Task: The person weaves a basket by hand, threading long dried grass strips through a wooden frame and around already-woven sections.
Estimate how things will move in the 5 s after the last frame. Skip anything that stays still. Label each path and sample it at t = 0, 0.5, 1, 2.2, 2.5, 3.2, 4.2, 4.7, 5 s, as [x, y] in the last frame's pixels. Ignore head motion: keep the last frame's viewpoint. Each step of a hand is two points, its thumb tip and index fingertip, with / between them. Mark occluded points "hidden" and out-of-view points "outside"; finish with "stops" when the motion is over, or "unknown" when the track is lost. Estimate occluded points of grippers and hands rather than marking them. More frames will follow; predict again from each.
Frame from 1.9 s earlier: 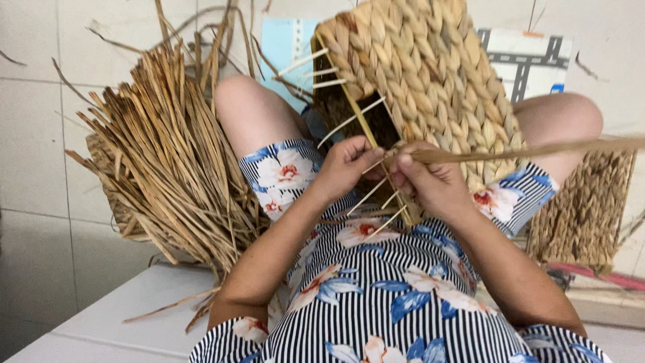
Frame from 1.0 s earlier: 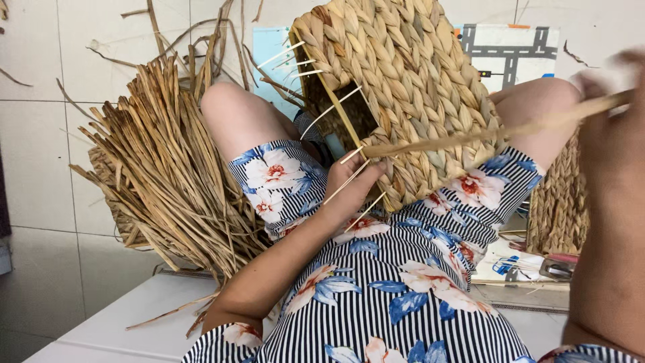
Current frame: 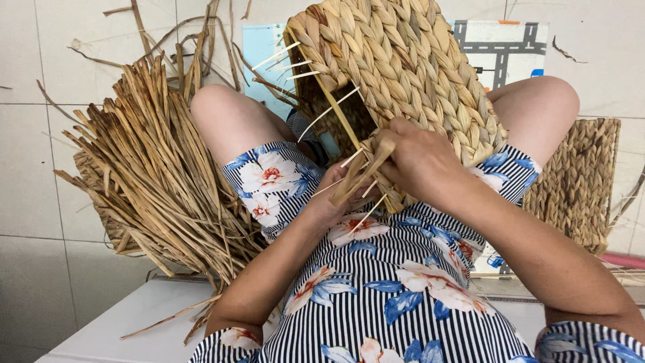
woven grass basket: [393, 96] [394, 95] [394, 93] [396, 100] [398, 99] [394, 105] [398, 92] [410, 92] [412, 86]
long dried grass strip: [368, 169] [399, 176] [376, 180] [348, 161] hidden hidden hidden hidden hidden
left hand: [353, 165]/[376, 158] [372, 172]/[371, 155] [370, 172]/[365, 149] [374, 187]/[375, 174] [374, 192]/[375, 175] [377, 207]/[384, 187] [340, 229]/[332, 215] [287, 229]/[281, 208] [253, 237]/[247, 213]
right hand: [386, 168]/[390, 156] [399, 177]/[381, 169] [387, 177]/[385, 168] [391, 174]/[390, 164] [403, 174]/[403, 160] [394, 230]/[384, 180] [389, 213]/[400, 181] stops

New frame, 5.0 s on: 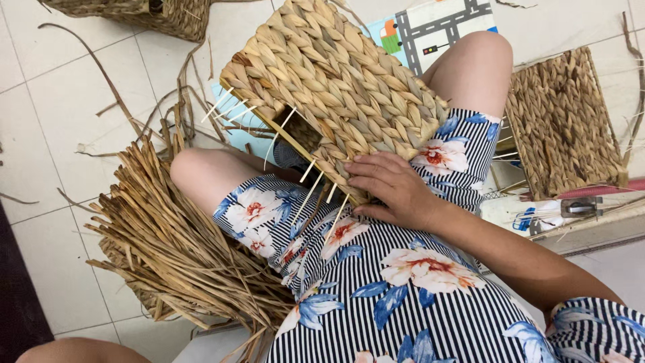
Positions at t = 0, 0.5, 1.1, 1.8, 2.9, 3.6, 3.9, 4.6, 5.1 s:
woven grass basket: [335, 96] [337, 94] [348, 76] [332, 98] [312, 120] [301, 121] [294, 118] stops
left hand: [209, 278]/[203, 256] [214, 284]/[210, 261] [296, 260]/[301, 235] [256, 145]/[266, 148] [263, 176]/[226, 157] [236, 182]/[206, 173] [314, 180]/[310, 173] [333, 164]/[334, 161] [316, 166]/[314, 157]
right hand: [356, 216]/[350, 182] [356, 209]/[352, 176] [339, 121]/[341, 88] [332, 147]/[344, 112] [375, 117]/[375, 102] [367, 97]/[377, 69] [381, 104]/[363, 135] [370, 152]/[348, 156] [335, 202]/[339, 181]

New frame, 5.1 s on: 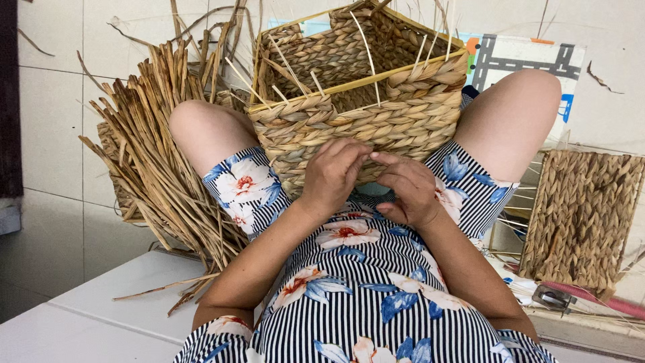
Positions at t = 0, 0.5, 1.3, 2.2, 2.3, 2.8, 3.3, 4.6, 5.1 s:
woven grass basket: [357, 99] [357, 99] [357, 99] [357, 99] [357, 99] [357, 99] [357, 99] [364, 92] [388, 30]
left hand: [365, 158]/[367, 149] [363, 161]/[364, 153] [370, 162]/[367, 156] [367, 162]/[366, 155] [366, 162]/[366, 154] [366, 161]/[366, 156] [363, 163]/[365, 155] [354, 76]/[356, 78] outside/[390, 1]
right hand: [372, 201]/[381, 182] [369, 205]/[380, 186] [370, 210]/[378, 190] [370, 212]/[378, 189] [371, 213]/[378, 189] [369, 211]/[376, 189] [373, 210]/[379, 190] [372, 176]/[376, 172] [375, 141]/[384, 124]

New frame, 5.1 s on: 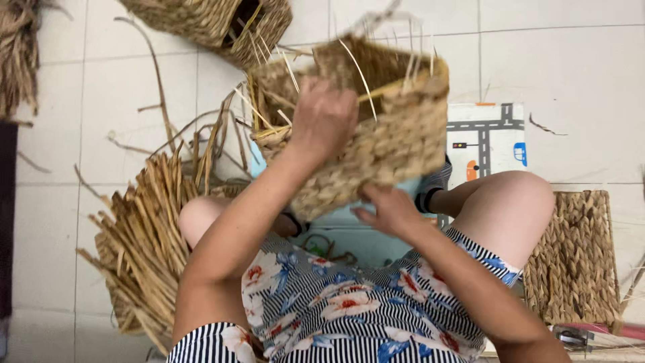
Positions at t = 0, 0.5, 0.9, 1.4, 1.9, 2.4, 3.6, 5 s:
woven grass basket: [351, 123] [402, 3] [421, 47] stops
yellow basket frame with one woven side: [568, 257] [568, 257] [568, 257] [565, 234] [620, 203] [469, 126] [369, 158] [351, 148]
long dried grass strip: hidden outside outside outside outside outside [545, 146] [545, 146]
left hand: [352, 101]/[346, 109] [392, 99]/[395, 74] [385, 161]/[385, 144] [356, 188]/[359, 180] [369, 193]/[373, 182] [296, 78]/[304, 68] [293, 193]/[279, 177] [410, 168]/[420, 163]
right hand: [356, 213]/[362, 197] [388, 151]/[391, 128] [515, 185]/[516, 182] [581, 286]/[566, 277] [595, 219]/[602, 217] [567, 226]/[583, 209] [456, 211]/[459, 190] [439, 211]/[433, 203]

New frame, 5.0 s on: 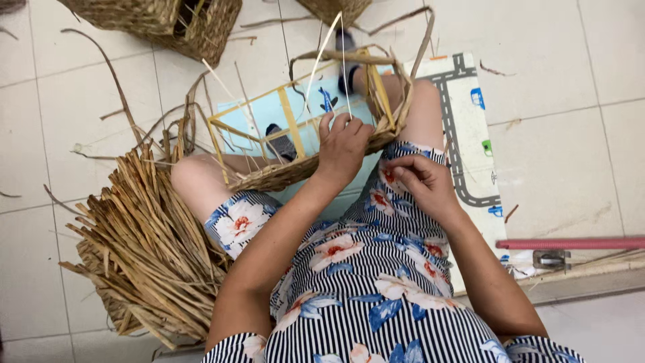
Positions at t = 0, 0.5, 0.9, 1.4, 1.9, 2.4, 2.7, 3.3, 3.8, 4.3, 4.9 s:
yellow basket frame with one woven side: [302, 126] [298, 124] [302, 125] [302, 122] [301, 121] [300, 121] [293, 122] [289, 123] [287, 123] stops
long dried grass strip: [421, 55] [421, 55] [429, 54] [491, 61] [545, 115] [483, 138] [450, 121] [457, 104] [431, 91] [426, 83] [417, 69]
left hand: [362, 134]/[371, 127] [383, 135]/[383, 105] [385, 130]/[389, 114] [397, 130]/[396, 116] [394, 130]/[391, 122] [361, 151]/[363, 140] [350, 161]/[356, 151] [354, 132]/[364, 120] [360, 106]/[359, 109] [365, 109]/[369, 111] [342, 119]/[337, 110]
right hand: [397, 170]/[390, 163] [451, 97]/[450, 93] [397, 106]/[409, 90] [438, 105]/[441, 88] [565, 102]/[577, 78] [404, 128]/[399, 122] [401, 118]/[400, 120] [374, 114]/[377, 114] [380, 121]/[374, 120] [374, 109]/[377, 107] [379, 111]/[378, 118]

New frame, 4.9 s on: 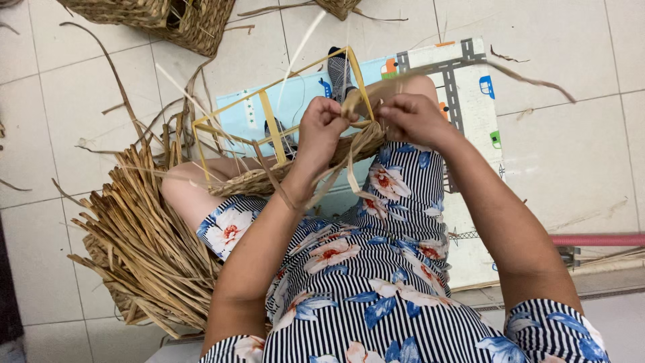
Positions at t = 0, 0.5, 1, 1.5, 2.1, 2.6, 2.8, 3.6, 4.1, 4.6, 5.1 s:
yellow basket frame with one woven side: [286, 123] [280, 132] [282, 127] [287, 130] [290, 129] [283, 133] stops
long dried grass strip: [423, 71] [306, 143] [207, 238] [250, 206] [303, 226] [381, 150] [378, 136] [354, 145] [335, 209] [352, 185] [322, 165]
left hand: [346, 120]/[341, 111] [326, 192]/[310, 170] [142, 260]/[158, 252] [300, 223]/[289, 210] [352, 211]/[360, 196] [374, 158]/[368, 143] [363, 178]/[368, 169] [359, 168]/[355, 158] [301, 214]/[312, 188] [355, 205]/[345, 196] [313, 166]/[315, 161]
right hand: [383, 112]/[382, 119] [349, 123]/[340, 108] [377, 157]/[378, 137] [372, 133]/[378, 126] [375, 162]/[374, 148] [377, 153]/[368, 144] [367, 148]/[376, 134] [364, 157]/[359, 150] [358, 147]/[361, 148] [361, 142]/[366, 140] [347, 161]/[351, 150]

